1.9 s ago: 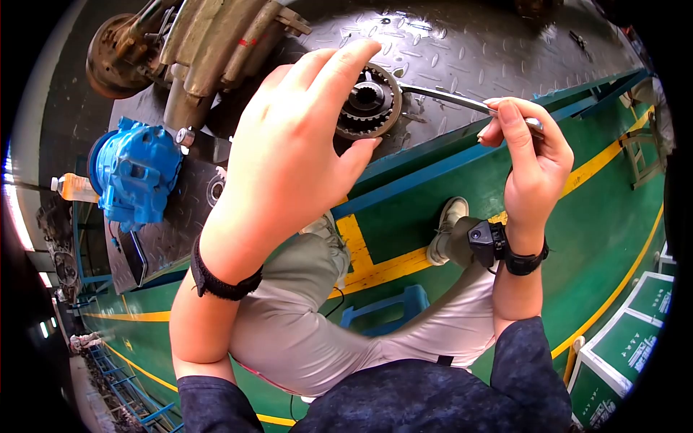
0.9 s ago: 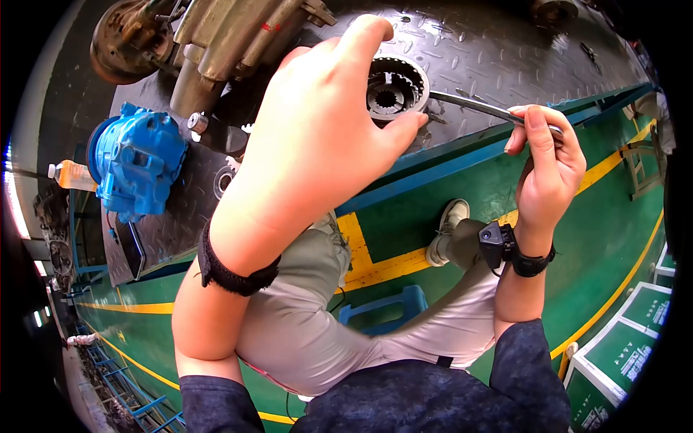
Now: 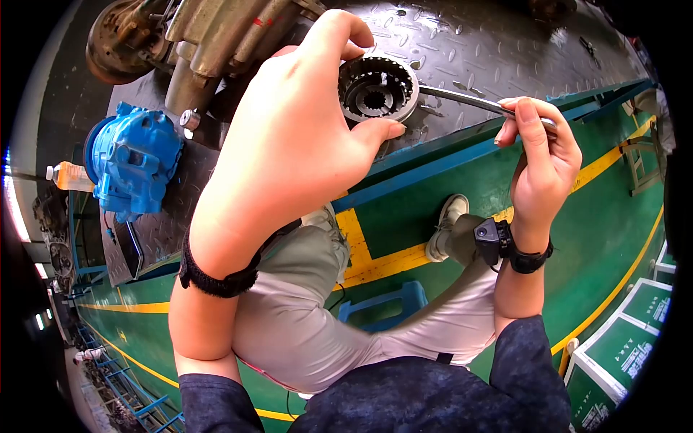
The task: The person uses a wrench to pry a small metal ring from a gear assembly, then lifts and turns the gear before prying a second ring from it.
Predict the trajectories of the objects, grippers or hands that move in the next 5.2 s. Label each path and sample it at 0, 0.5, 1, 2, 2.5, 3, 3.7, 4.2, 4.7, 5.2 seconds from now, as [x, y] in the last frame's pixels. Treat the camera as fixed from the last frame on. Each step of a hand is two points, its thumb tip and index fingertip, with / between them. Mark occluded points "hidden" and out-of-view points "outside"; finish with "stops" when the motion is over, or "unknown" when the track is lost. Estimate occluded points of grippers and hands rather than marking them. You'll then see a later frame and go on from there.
silver combination wrench: [483, 104] [485, 104] [484, 104] [482, 104] [481, 109] [474, 109] [494, 105] [442, 116] [502, 101] [508, 98]
internally toothed steel sleeve ring: [379, 90] [384, 93] [384, 91] [378, 94] [366, 89] [361, 90] [328, 83] [314, 81] [344, 81] [379, 91]
left hand: [389, 125]/[381, 39] [410, 132]/[399, 32] [393, 118]/[369, 39] [430, 103]/[352, 53] [402, 97]/[327, 65] [378, 118]/[352, 54] [351, 105]/[304, 41] [334, 104]/[297, 34] [360, 110]/[329, 35] [393, 117]/[365, 53]
right hand: [524, 105]/[509, 97] [526, 105]/[510, 98] [524, 107]/[509, 99] [523, 108]/[508, 100] [523, 111]/[507, 104] [521, 114]/[506, 105] [535, 117]/[520, 107] [461, 139]/[463, 125] [533, 118]/[526, 111] [540, 108]/[528, 100]

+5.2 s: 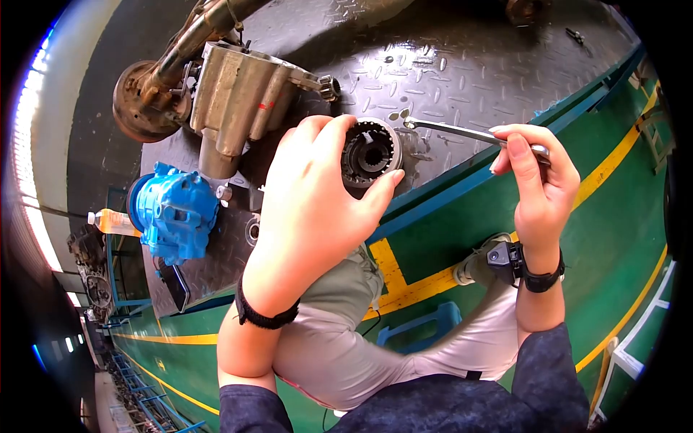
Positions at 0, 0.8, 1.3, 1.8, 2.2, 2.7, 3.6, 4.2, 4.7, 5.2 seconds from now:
silver combination wrench: [479, 135] [466, 137] [464, 140] [470, 138] [468, 140] [463, 141] [456, 148] stops
left hand: [381, 172]/[350, 122] [374, 178]/[361, 110] [385, 177]/[357, 105] [368, 180]/[362, 111] [378, 178]/[356, 107] [372, 181]/[358, 110] [384, 176]/[377, 112] [376, 180]/[364, 109] [388, 173]/[365, 113] [385, 174]/[375, 108]
right hand: [509, 139]/[499, 132] [504, 142]/[492, 131] [499, 142]/[486, 132] [509, 141]/[493, 131] [508, 143]/[493, 132] [502, 143]/[487, 132] [485, 155]/[472, 144] [483, 155]/[473, 143] [481, 156]/[470, 146] [475, 157]/[465, 147]

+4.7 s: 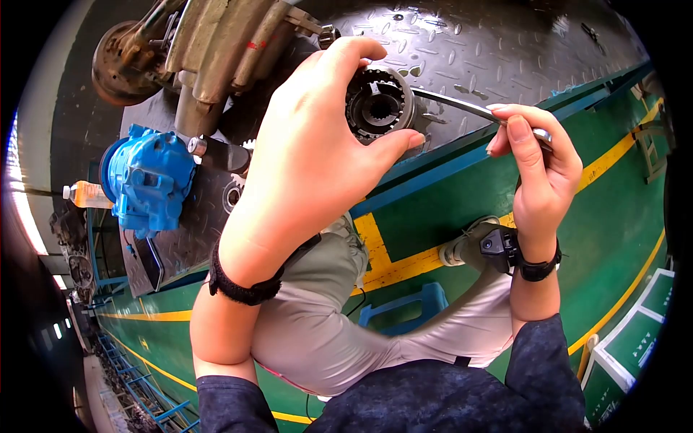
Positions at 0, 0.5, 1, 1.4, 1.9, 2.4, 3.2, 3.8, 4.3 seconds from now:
silver combination wrench: [480, 110] [476, 111] [480, 112] [483, 113] [482, 114] [482, 114] [490, 116] [503, 104] [493, 107]
left hand: [399, 131]/[379, 57] [395, 132]/[391, 53] [389, 131]/[378, 46] [381, 142]/[394, 52] [382, 141]/[379, 49] [372, 142]/[370, 50] [386, 150]/[382, 55] [379, 149]/[378, 56] [417, 149]/[406, 55]
right hand: [509, 122]/[497, 110] [503, 123]/[491, 111] [506, 122]/[493, 110] [510, 123]/[497, 111] [508, 125]/[496, 111] [510, 125]/[498, 112] [516, 124]/[505, 109] [546, 118]/[528, 102] [536, 116]/[519, 102]

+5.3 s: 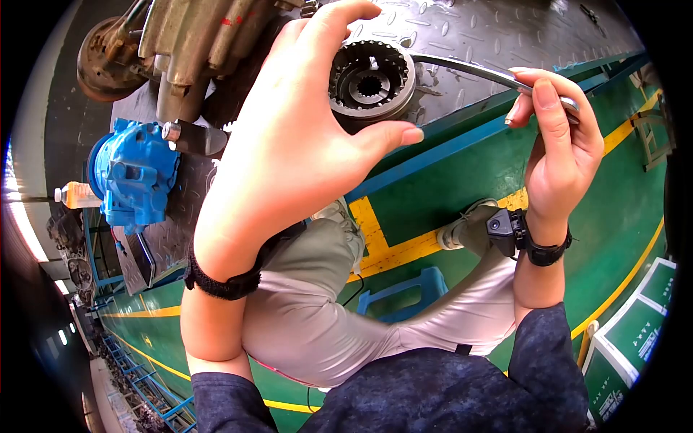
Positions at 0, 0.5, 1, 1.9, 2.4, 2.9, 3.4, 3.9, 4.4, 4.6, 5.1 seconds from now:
silver combination wrench: [493, 75] [492, 77] [492, 77] [488, 81] [489, 81] [489, 81] [488, 82] [507, 82] [513, 94] [510, 95] [522, 93]
internally toothed steel sleeve ring: [368, 79] [367, 86] [365, 72] [362, 71] [369, 70] [364, 73] [366, 74] [355, 71] [360, 67] [366, 66] [372, 81]
left hand: [419, 142]/[427, 21] [403, 143]/[417, 29] [410, 117]/outside [411, 119]/[405, 5] [413, 119]/[411, 6] [379, 115]/[386, 8] [415, 118]/[398, 5] [376, 92]/[350, 12] [381, 88]/[352, 7] [390, 89]/[359, 1] [383, 110]/[369, 17]

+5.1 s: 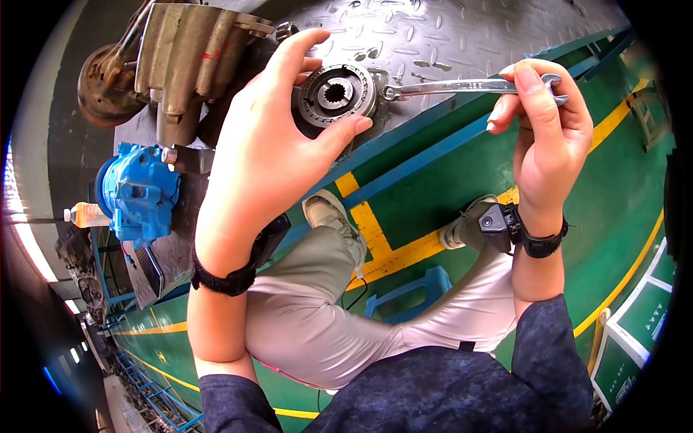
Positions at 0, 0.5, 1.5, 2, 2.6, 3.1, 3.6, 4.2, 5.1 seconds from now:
silver combination wrench: [476, 86] [490, 34] outside outside outside outside outside outside [439, 57]
left hand: [350, 120]/[327, 37] [338, 135]/[321, 42] [325, 141]/[283, 60] [316, 132]/[279, 60] [312, 137]/[273, 65] [312, 140]/[277, 69] [313, 141]/[281, 68] [304, 153]/[271, 83] [319, 168]/[279, 72]
right hand: [525, 73]/[506, 65] [540, 45]/[522, 33] outside outside outside outside outside outside [534, 73]/[490, 71]

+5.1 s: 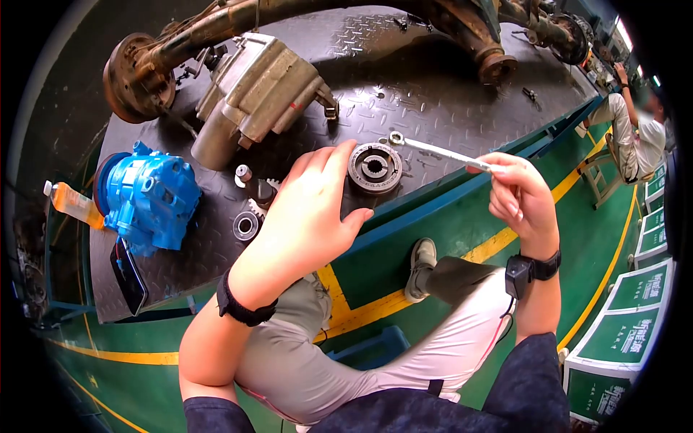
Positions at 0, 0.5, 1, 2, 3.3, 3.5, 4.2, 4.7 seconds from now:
silver combination wrench: [446, 154] [445, 173] [451, 179] [456, 170] [443, 188] [439, 184] [437, 176] [437, 177]
left hand: [362, 212]/[354, 141] [366, 206]/[366, 136] [372, 196]/[375, 132] [380, 200]/[388, 126] [378, 197]/[382, 132] stops
right hand: [497, 166]/[473, 164] [489, 183]/[467, 181] [492, 188]/[470, 186] [489, 179]/[474, 174] [476, 217]/[470, 194] [471, 212]/[467, 190] stops

